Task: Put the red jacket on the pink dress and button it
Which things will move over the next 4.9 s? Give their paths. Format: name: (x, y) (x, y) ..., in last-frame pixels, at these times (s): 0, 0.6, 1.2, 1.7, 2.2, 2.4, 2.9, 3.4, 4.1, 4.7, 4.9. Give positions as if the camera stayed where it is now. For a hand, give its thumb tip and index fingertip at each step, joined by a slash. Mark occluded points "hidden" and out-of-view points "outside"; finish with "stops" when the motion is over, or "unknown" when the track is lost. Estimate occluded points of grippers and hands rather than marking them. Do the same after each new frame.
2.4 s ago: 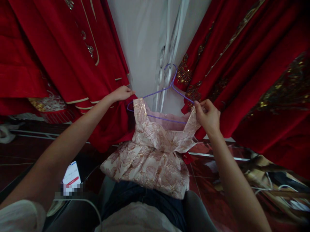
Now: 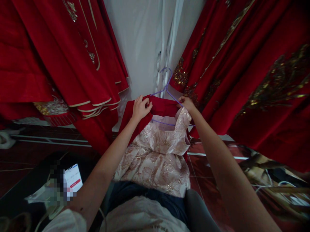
red jacket: (157, 108) (159, 107) (160, 108) (165, 106) (165, 107) (165, 108) (165, 108) (167, 108) (169, 110) (166, 112) (166, 114)
left hand: (150, 103)/(148, 105) (152, 103)/(149, 105) (153, 104)/(150, 105) (153, 105)/(152, 103) (151, 106)/(151, 102) (152, 107)/(152, 103) (152, 107)/(151, 104) (154, 108)/(153, 104) (155, 109)/(154, 106) (154, 110)/(153, 106) (150, 109)/(149, 107)
right hand: (178, 105)/(179, 102) (178, 104)/(180, 102) (179, 106)/(179, 103) (198, 100)/(195, 96) unknown

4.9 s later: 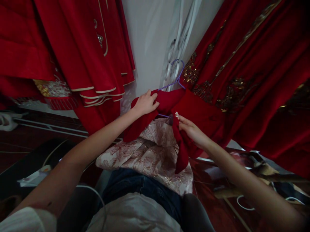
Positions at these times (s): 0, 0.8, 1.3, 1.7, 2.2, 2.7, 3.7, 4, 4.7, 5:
red jacket: (174, 108) (173, 118) (171, 120) (170, 120) (170, 120) (171, 119) (172, 118) (171, 114) (168, 118) (167, 118)
left hand: (157, 102)/(156, 100) (166, 110)/(169, 105) (167, 112)/(166, 110) (165, 112)/(167, 110) (169, 112)/(169, 111) (168, 112)/(170, 112) (156, 121)/(156, 118) (153, 122)/(151, 117) (151, 117)/(151, 115) (150, 118)/(151, 116)
right hand: (178, 128)/(176, 123) (171, 115)/(173, 117) (172, 115)/(175, 108) (170, 111)/(173, 108) (172, 109)/(172, 107) (172, 110)/(173, 107) (189, 122)/(194, 118) (189, 122)/(194, 116) (154, 118)/(153, 112) (153, 116)/(153, 112)

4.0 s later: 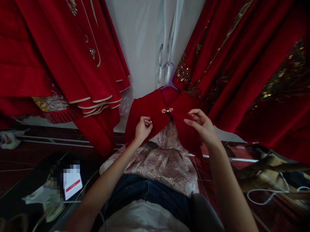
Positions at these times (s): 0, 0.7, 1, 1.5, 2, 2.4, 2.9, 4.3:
left hand: (151, 124)/(148, 120) (148, 120)/(148, 118) (148, 121)/(148, 119) (147, 119)/(148, 118) (148, 120)/(148, 118) (148, 118)/(149, 118) (149, 122)/(148, 120) (150, 125)/(150, 121)
right hand: (184, 121)/(188, 115) (152, 121)/(150, 115) (150, 119)/(150, 115) (150, 120)/(151, 116) (150, 121)/(150, 117) (153, 121)/(152, 117) (152, 120)/(151, 116) (158, 125)/(156, 121)

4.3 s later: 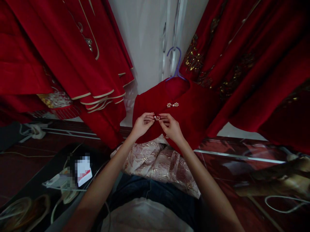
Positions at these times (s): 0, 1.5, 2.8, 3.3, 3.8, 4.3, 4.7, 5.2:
left hand: (153, 122)/(153, 117) (157, 138)/(157, 134) (156, 138)/(155, 135) (154, 140)/(155, 136) (156, 138)/(155, 136) (160, 139)/(157, 139) (157, 131)/(155, 130) (155, 119)/(156, 120)
right hand: (161, 122)/(160, 117) (166, 135)/(167, 130) (160, 135)/(158, 132) (160, 136)/(157, 134) (178, 128)/(176, 125) (182, 127)/(180, 124) (184, 127)/(181, 124) (185, 128)/(181, 125)

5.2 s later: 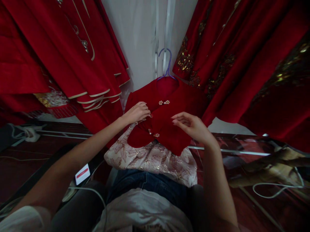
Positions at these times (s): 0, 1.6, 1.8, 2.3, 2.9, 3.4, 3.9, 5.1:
pink brocade dress: (154, 160) (154, 160) (154, 160) (154, 160) (155, 147) (158, 143) (158, 149) (162, 153)
red jacket: (164, 114) (167, 115) (161, 97) (163, 92) (202, 151) stops
left hand: (150, 116)/(151, 116) (148, 109)/(144, 110) unknown
right hand: (175, 121)/(172, 119) (151, 102)/(166, 97) (167, 96)/(182, 89) (196, 87)/(197, 87) (212, 87)/(202, 102) (208, 92)/(207, 92) (195, 117)/(196, 118) (226, 106)/(224, 105)

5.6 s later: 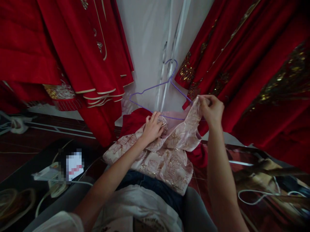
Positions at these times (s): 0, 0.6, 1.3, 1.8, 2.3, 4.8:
pink brocade dress: (160, 151) (159, 150) (157, 145) (157, 143) (158, 143) (156, 146)
red jacket: (136, 121) (136, 121) (136, 121) (136, 121) (136, 121) (141, 112)
left hand: (164, 127)/(164, 125) (155, 114)/(153, 117) (127, 100)/(129, 100) unknown
right hand: (201, 98)/(200, 98) (194, 100)/(193, 101) (197, 99)/(197, 101) stops

